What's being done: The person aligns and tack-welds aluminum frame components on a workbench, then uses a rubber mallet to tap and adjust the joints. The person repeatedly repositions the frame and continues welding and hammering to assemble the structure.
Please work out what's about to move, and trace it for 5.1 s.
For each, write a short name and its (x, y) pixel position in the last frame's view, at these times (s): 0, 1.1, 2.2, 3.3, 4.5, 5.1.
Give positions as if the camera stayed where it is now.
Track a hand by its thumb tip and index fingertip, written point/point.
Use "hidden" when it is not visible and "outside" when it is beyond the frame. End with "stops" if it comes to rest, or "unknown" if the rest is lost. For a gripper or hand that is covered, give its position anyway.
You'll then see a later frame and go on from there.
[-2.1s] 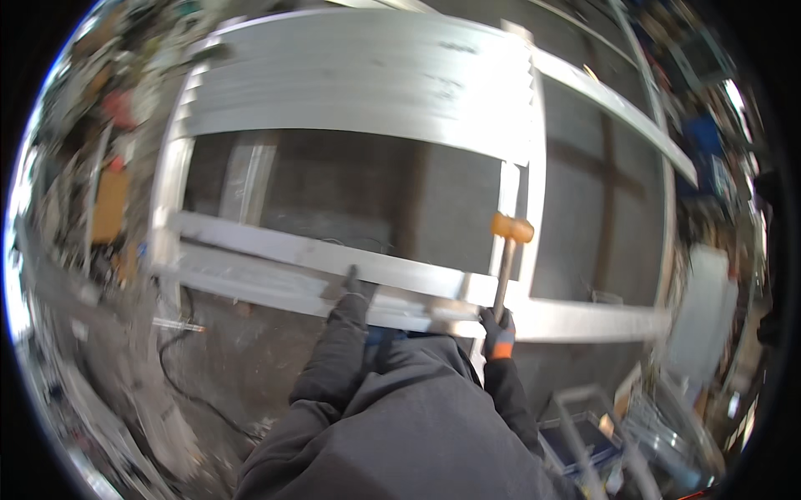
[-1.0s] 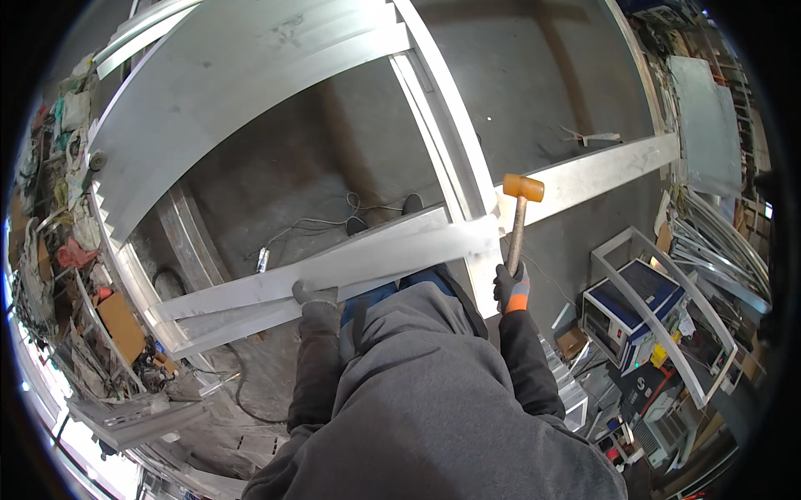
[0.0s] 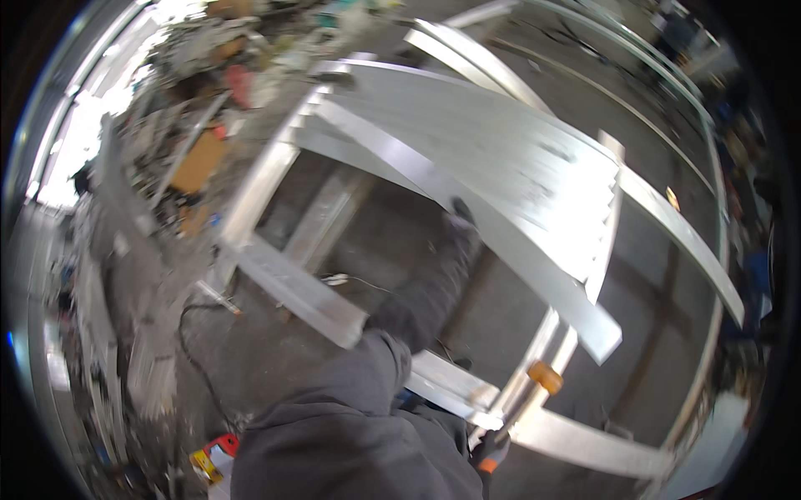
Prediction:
orange rubber mallet: (528, 399) (557, 422) (551, 420) (554, 420) (609, 279) (594, 338)
aluminum slat: (463, 204) (472, 136) stops
left hand: (464, 212)/(471, 219) (544, 325)/(550, 301) (545, 321)/(548, 306) (546, 314)/(555, 303) (543, 311)/(537, 276) (514, 360)/(518, 346)
right hand: (492, 430)/(497, 428) (522, 430)/(523, 432) (516, 428)/(517, 431) (519, 426)/(519, 430) (589, 324)/(603, 305) (566, 374)/(572, 367)

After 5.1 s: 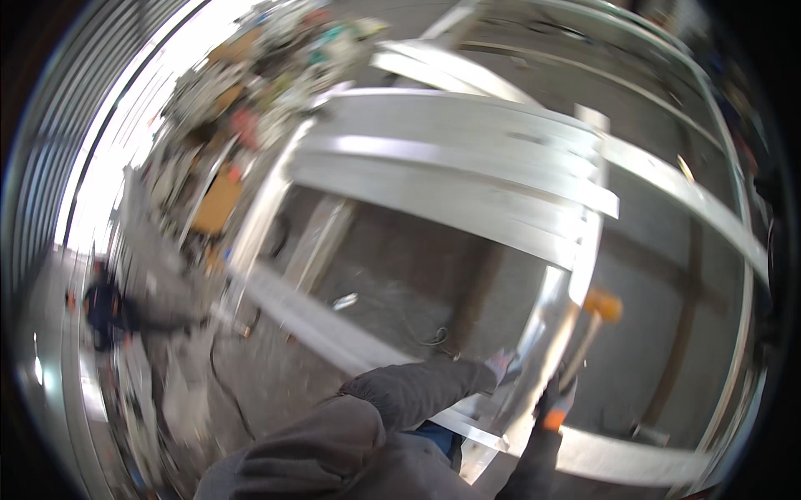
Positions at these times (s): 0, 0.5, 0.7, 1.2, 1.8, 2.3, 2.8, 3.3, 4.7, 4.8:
orange rubber mallet: (588, 335) (381, 369) (319, 349) (245, 320) (223, 305) (221, 289) (224, 272) (229, 261) (232, 252) (234, 250)
left hand: (507, 366)/(512, 352) (330, 438)/(332, 439) (341, 461)/(343, 463) (297, 444)/(303, 446) (175, 328)/(176, 324) (100, 239)/(101, 220) (129, 173)/(128, 158) (153, 143)/(152, 130) (265, 215)/(273, 223) (266, 217)/(273, 224)
right hand: (556, 378)/(565, 370) (393, 403)/(399, 407) (338, 390)/(345, 388) (253, 338)/(257, 338) (225, 312)/(229, 315) (224, 293)/(227, 297) (228, 276)/(227, 280) (233, 263)/(234, 267) (226, 249)/(225, 260) (226, 247)/(226, 258)

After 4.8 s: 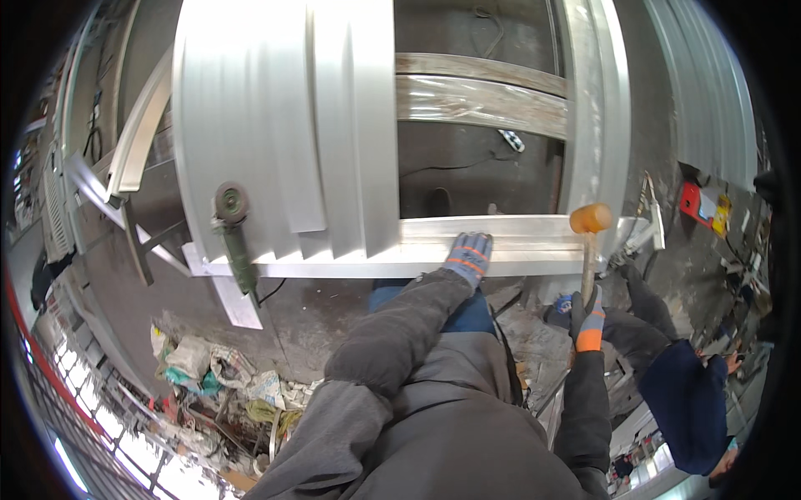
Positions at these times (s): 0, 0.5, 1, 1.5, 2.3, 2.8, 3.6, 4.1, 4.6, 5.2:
orange rubber mallet: (588, 255) (473, 204) (255, 123) stops
green angle grinder: (234, 237) (234, 237) (227, 241) (257, 217) (260, 205) stops
aluminum slat: hidden (153, 113) (153, 113) (153, 113) (153, 113) (151, 112) (155, 212) (171, 95) (225, 43) (225, 43)
aluminum slat: hidden (157, 110) (157, 110) (157, 110) (157, 110) (157, 110) (157, 110) (157, 110) (157, 110) (175, 86)
left hand: (482, 260)/(487, 236) (468, 271)/(461, 244) (270, 270)/(240, 266) (298, 243)/(281, 230) (145, 206)/(129, 212) (139, 174)/(135, 174) (196, 367)/(197, 354) (195, 326)/(198, 301) (212, 219)/(198, 208) (184, 135)/(201, 136)
right hand: (576, 296)/(589, 285) (492, 245)/(500, 225) (293, 143)/(296, 123) (374, 254)/(375, 252) (352, 243)/(352, 244) (286, 243)/(287, 243) (154, 273)/(174, 258) (159, 200)/(186, 173) (246, 195)/(254, 187) (266, 254)/(278, 248)

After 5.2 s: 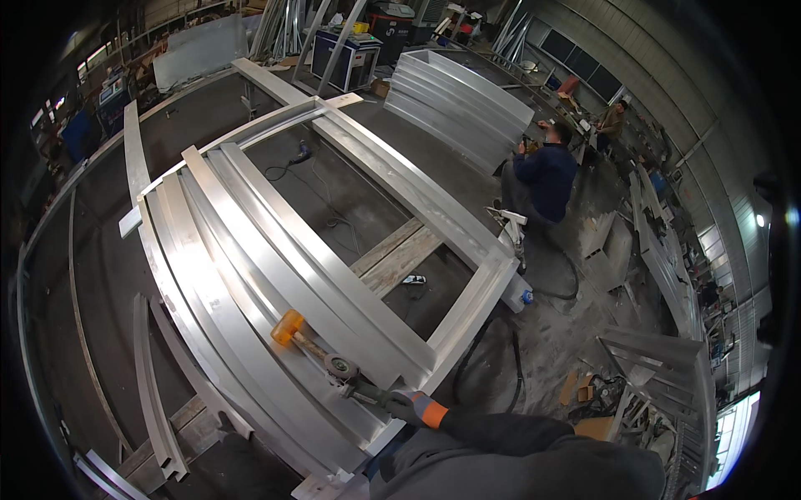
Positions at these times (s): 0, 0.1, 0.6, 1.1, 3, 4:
aluminum slat: (192, 369) (194, 381) (203, 324) (227, 325) (220, 306) (220, 306)
aluminum slat: (144, 381) (144, 381) (144, 381) (144, 381) (203, 423) (225, 425)
aluminum slat: (153, 381) (153, 381) (153, 381) (153, 381) (219, 418) (229, 412)
left hand: (222, 411)/(232, 411) (235, 427)/(241, 433) (301, 446)/(290, 451) (296, 427)/(278, 423) (235, 487)/(251, 474) (290, 450)/(295, 444)
right hand: (385, 407)/(386, 404) (382, 407)/(382, 405) (359, 412)/(358, 408) (368, 411)/(369, 409) (273, 455)/(278, 456) (302, 478)/(296, 464)

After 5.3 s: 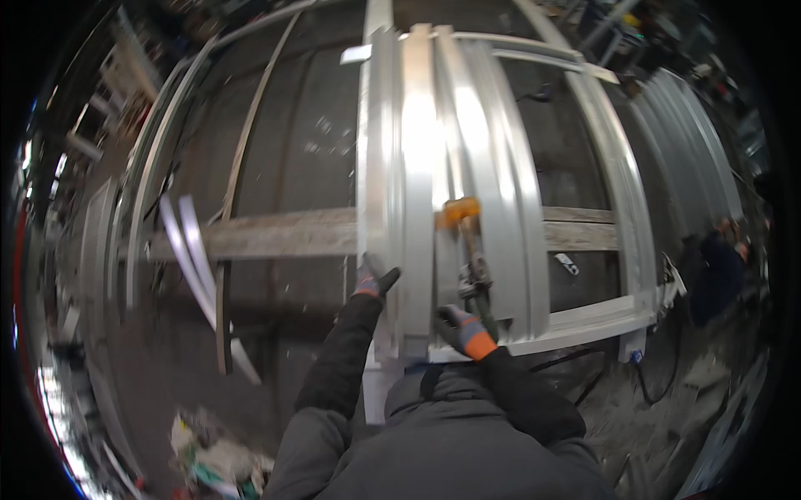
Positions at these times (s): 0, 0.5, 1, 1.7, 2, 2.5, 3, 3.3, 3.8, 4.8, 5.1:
aluminum slat: (393, 187) (379, 218) (404, 203) (518, 186) (520, 184) (554, 206) (579, 237) (560, 189) (552, 185) (550, 255) (548, 256)
left hand: (395, 275)/(364, 254) (388, 279)/(364, 257) (418, 308)/(404, 280) (423, 331)/(427, 325) (456, 357)/(460, 350) (521, 367)/(517, 358) (530, 334)/(524, 317) (529, 330)/(522, 313) (529, 332)/(522, 314) (556, 337)/(546, 333) (550, 320)/(541, 323)
right hand: (435, 324)/(436, 315) (459, 337)/(459, 336) (450, 317)/(446, 309) (524, 291)/(530, 292) (522, 292)/(528, 294) (566, 289)/(562, 297) (595, 311)/(586, 316) (583, 303)/(578, 312) (574, 293)/(572, 302) (558, 301)/(556, 302) (555, 301)/(554, 302)

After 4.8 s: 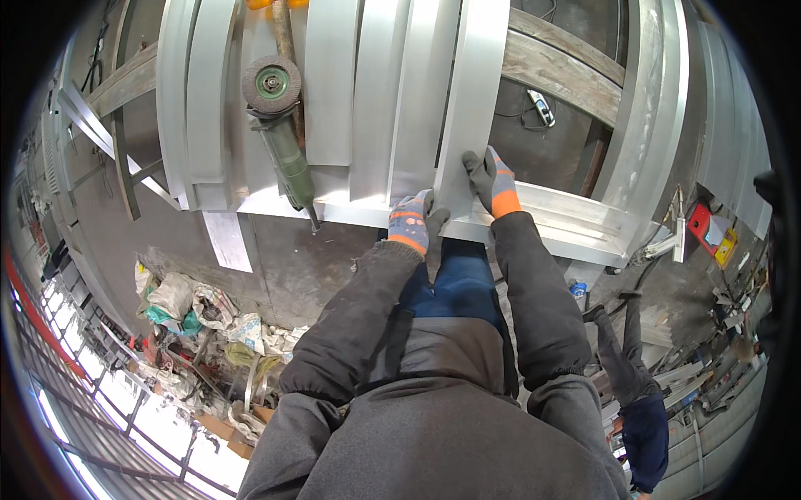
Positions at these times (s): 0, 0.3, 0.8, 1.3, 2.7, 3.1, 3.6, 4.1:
aluminum slat: (476, 75) (470, 75) (472, 90) stops
left hand: (446, 212)/(436, 198) (440, 182)/(430, 179) (457, 134)/(431, 144) (468, 84)/(441, 84) (475, 66)/(445, 58) stops

